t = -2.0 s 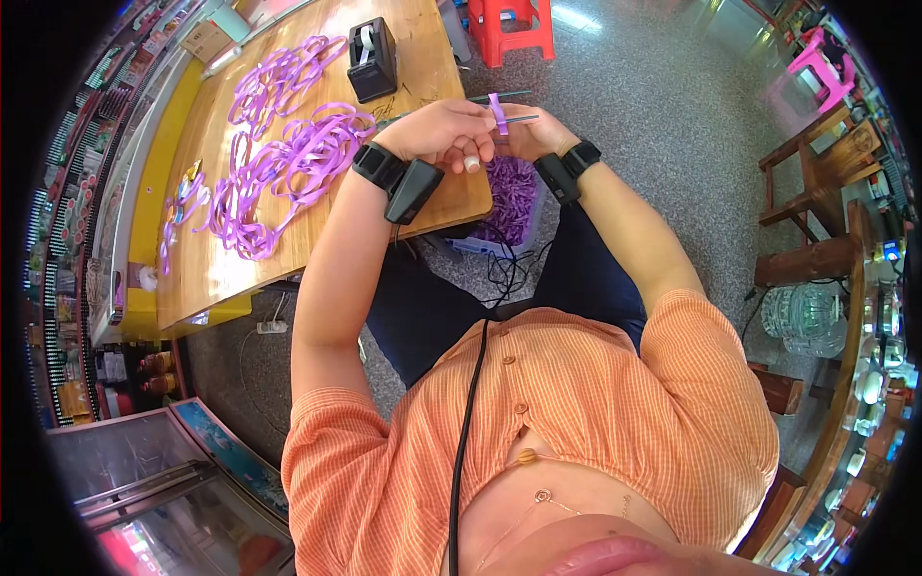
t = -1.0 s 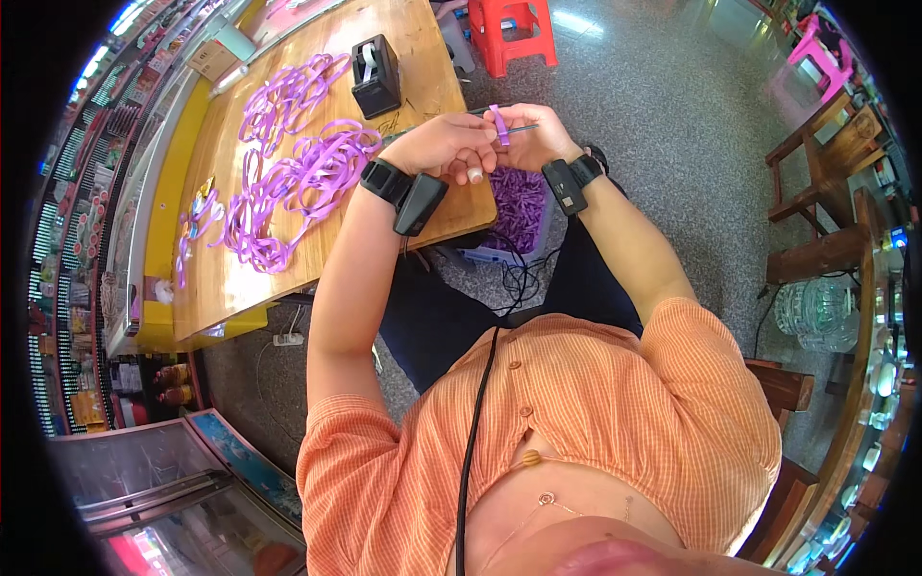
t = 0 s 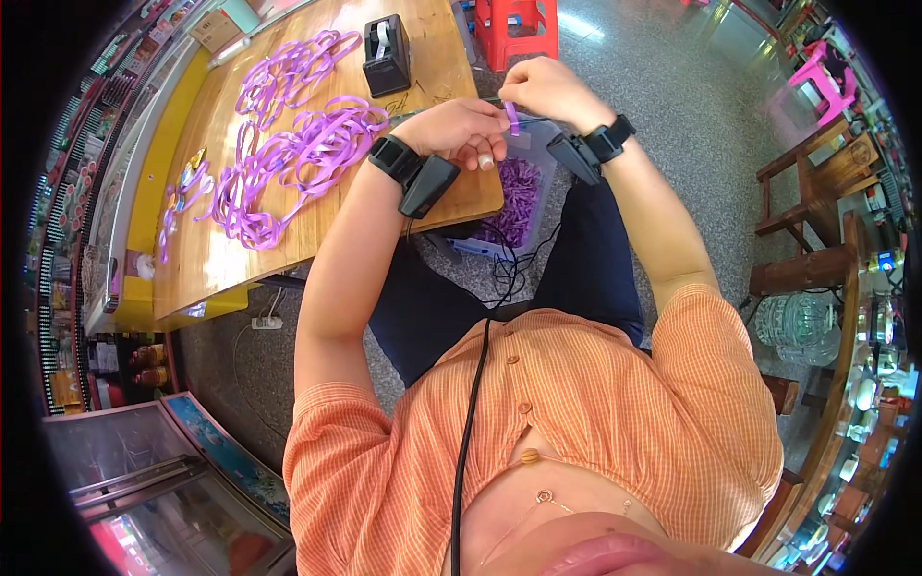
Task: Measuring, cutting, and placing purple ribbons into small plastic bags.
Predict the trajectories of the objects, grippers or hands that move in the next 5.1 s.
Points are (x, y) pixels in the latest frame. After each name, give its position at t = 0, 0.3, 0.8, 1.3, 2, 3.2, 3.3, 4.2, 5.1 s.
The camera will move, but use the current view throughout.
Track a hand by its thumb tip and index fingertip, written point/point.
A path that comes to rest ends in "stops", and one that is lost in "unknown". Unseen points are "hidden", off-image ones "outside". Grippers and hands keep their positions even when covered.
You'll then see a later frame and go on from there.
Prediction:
purple ribbon: (511, 117) (510, 115) (514, 115) (535, 114) hidden hidden hidden hidden hidden
purple ribbon: hidden hidden hidden hidden hidden (598, 172) (602, 170) (581, 141) (530, 112)
left hand: (507, 126)/(507, 136) (506, 126)/(507, 135) (505, 124)/(514, 128) (504, 120)/(511, 128) (317, 97)/(307, 101) (573, 133)/(570, 133) (562, 128)/(559, 136) (576, 124)/(577, 116) (497, 61)/(499, 58)
right hand: (506, 94)/(512, 93) (521, 103)/(525, 106) (507, 115)/(507, 119) (541, 99)/(529, 106) (533, 135)/(530, 132) (579, 125)/(565, 119) (583, 126)/(570, 118) (581, 112)/(578, 116) (540, 91)/(523, 83)

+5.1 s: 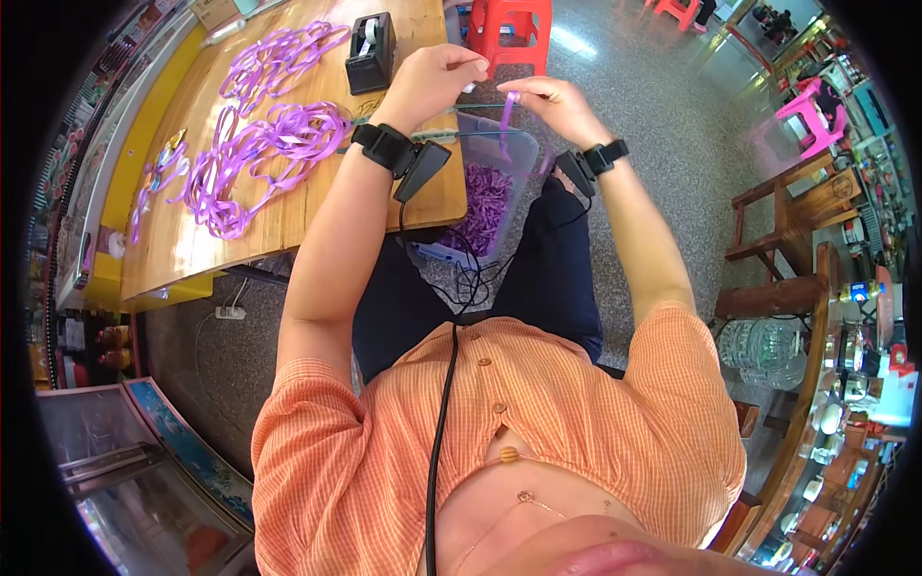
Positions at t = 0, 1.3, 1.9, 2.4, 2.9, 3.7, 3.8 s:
purple ribbon: (507, 122) (482, 177) (488, 201) stops
left hand: (480, 69)/(482, 66) (508, 231)/(515, 218) (490, 275)/(488, 269) (493, 276)/(489, 275) (492, 277)/(488, 277) (502, 284)/(496, 291) (502, 284)/(496, 291)
right hand: (520, 102)/(503, 93) (483, 273)/(482, 280) (486, 294)/(479, 300) (503, 241)/(491, 240) (485, 151)/(480, 153) (480, 132)/(476, 132) (480, 132)/(476, 132)

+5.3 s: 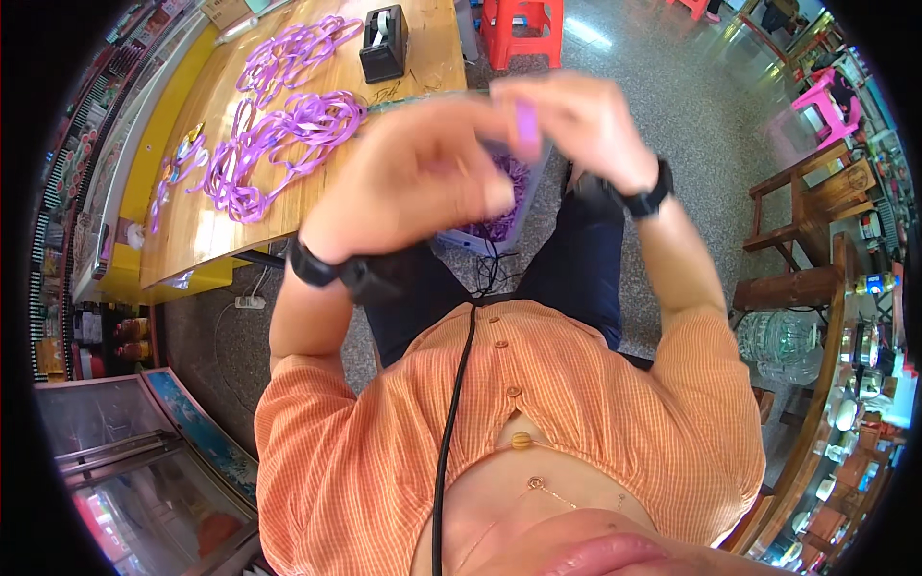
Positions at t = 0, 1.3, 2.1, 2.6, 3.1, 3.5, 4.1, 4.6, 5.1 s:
purple ribbon: (526, 124) (497, 117) (495, 124) (503, 146) (508, 93) (497, 83) (493, 88) (496, 94) (495, 104)
left hand: (505, 191)/(524, 141) (489, 87)/(490, 86) (487, 88)/(492, 90) (489, 88)/(492, 88) (490, 88)/(493, 87) (470, 65)/(477, 62) (486, 72)/(484, 69) (487, 83)/(490, 79) (487, 87)/(485, 87)
right hand: (530, 100)/(499, 87) (506, 150)/(506, 162) (484, 168)/(485, 167) (511, 214)/(493, 214) (518, 83)/(503, 73) (490, 57)/(483, 49) (489, 75)/(486, 68) (490, 76)/(487, 73) (493, 125)/(483, 119)

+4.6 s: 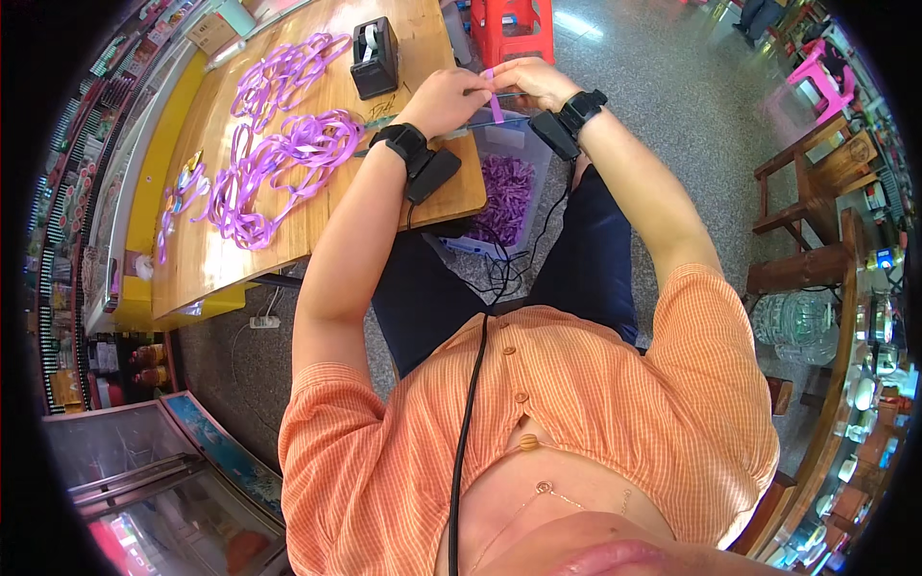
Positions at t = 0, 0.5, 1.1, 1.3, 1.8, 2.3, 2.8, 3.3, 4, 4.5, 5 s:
small piece of clear tape: hidden hidden hidden hidden hidden hidden (370, 38) (378, 70) (413, 78) (510, 92) (501, 102)
left hand: (484, 90)/(486, 85) (484, 94)/(482, 93) (492, 109)/(480, 128) (496, 112)/(492, 131) (496, 127)/(492, 140) (513, 119)/(506, 143) (508, 120)/(505, 148) (509, 105)/(512, 122) (506, 130)/(499, 144) (499, 125)/(489, 146) (497, 124)/(491, 143)
right hand: (486, 81)/(483, 78) (494, 132)/(483, 125) (496, 132)/(493, 142) (500, 130)/(497, 142) (375, 44)/(389, 53) (385, 39)/(393, 44) (365, 38)/(375, 42) (373, 72)/(386, 79) (403, 67)/(416, 75) (507, 92)/(514, 93) (500, 104)/(506, 101)

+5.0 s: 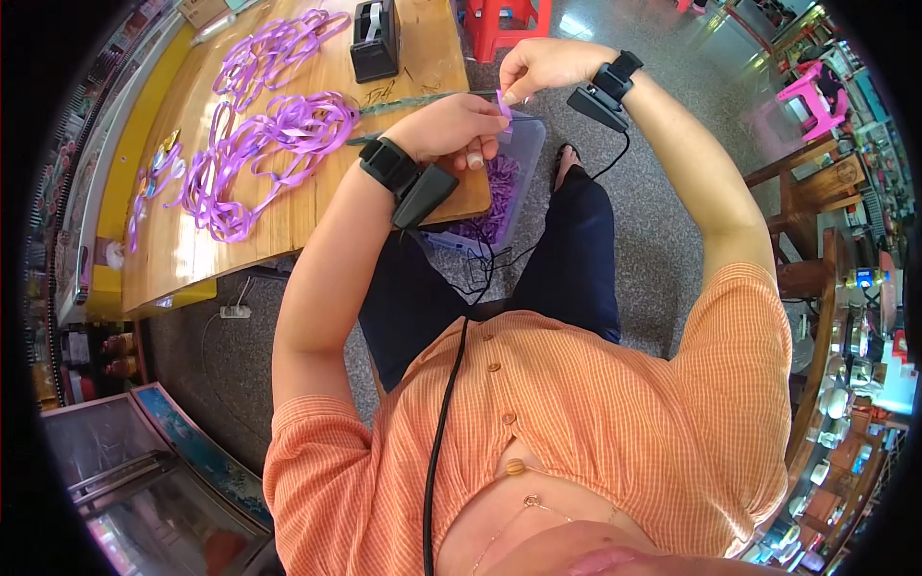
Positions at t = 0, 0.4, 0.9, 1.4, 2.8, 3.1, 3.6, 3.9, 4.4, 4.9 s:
left hand: (506, 122)/(497, 141) (506, 123)/(503, 139) (506, 123)/(494, 144) (505, 123)/(494, 143) (502, 123)/(491, 145) (504, 123)/(500, 136) (504, 122)/(500, 137) (502, 122)/(498, 137) (305, 90)/(305, 85) (291, 75)/(288, 73)
right hand: (508, 100)/(513, 97) (509, 102)/(521, 98) (518, 97)/(492, 103) (537, 89)/(532, 97) (521, 77)/(501, 108) (513, 88)/(508, 109) (501, 108)/(495, 119) (512, 99)/(490, 109) (534, 117)/(529, 116) (514, 165)/(509, 158)

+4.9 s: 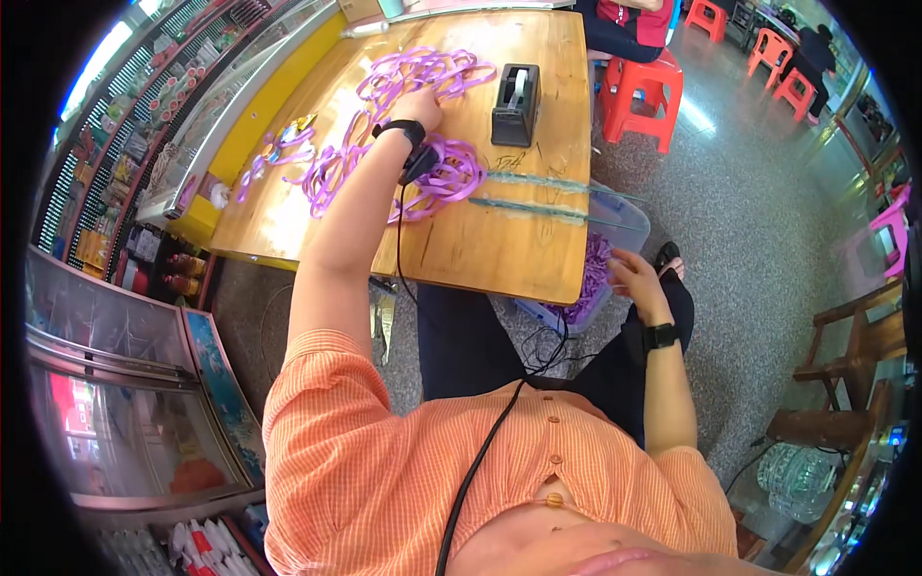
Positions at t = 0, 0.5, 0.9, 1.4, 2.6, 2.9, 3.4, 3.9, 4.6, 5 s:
purple ribbon: hidden (450, 90) (581, 253) (627, 224) (612, 201) (600, 242) (594, 260) (594, 277) (600, 285) (600, 285)
left hand: (433, 107)/(431, 104) (490, 54)/(501, 37) (584, 213)/(592, 205) (607, 185)/(608, 172) (622, 203)/(633, 188) (603, 210)/(617, 190) (610, 268)/(628, 246) (584, 335)/(586, 332) (589, 355)/(584, 353) (588, 363)/(583, 362)
right hand: (612, 260)/(610, 251) (690, 225)/(690, 208) (609, 231)/(606, 191) (698, 248)/(701, 212) (604, 215)/(599, 205) (588, 260)/(582, 266) (576, 328)/(575, 333) (571, 363)/(564, 370) (604, 242)/(596, 242) (605, 220)/(597, 220)

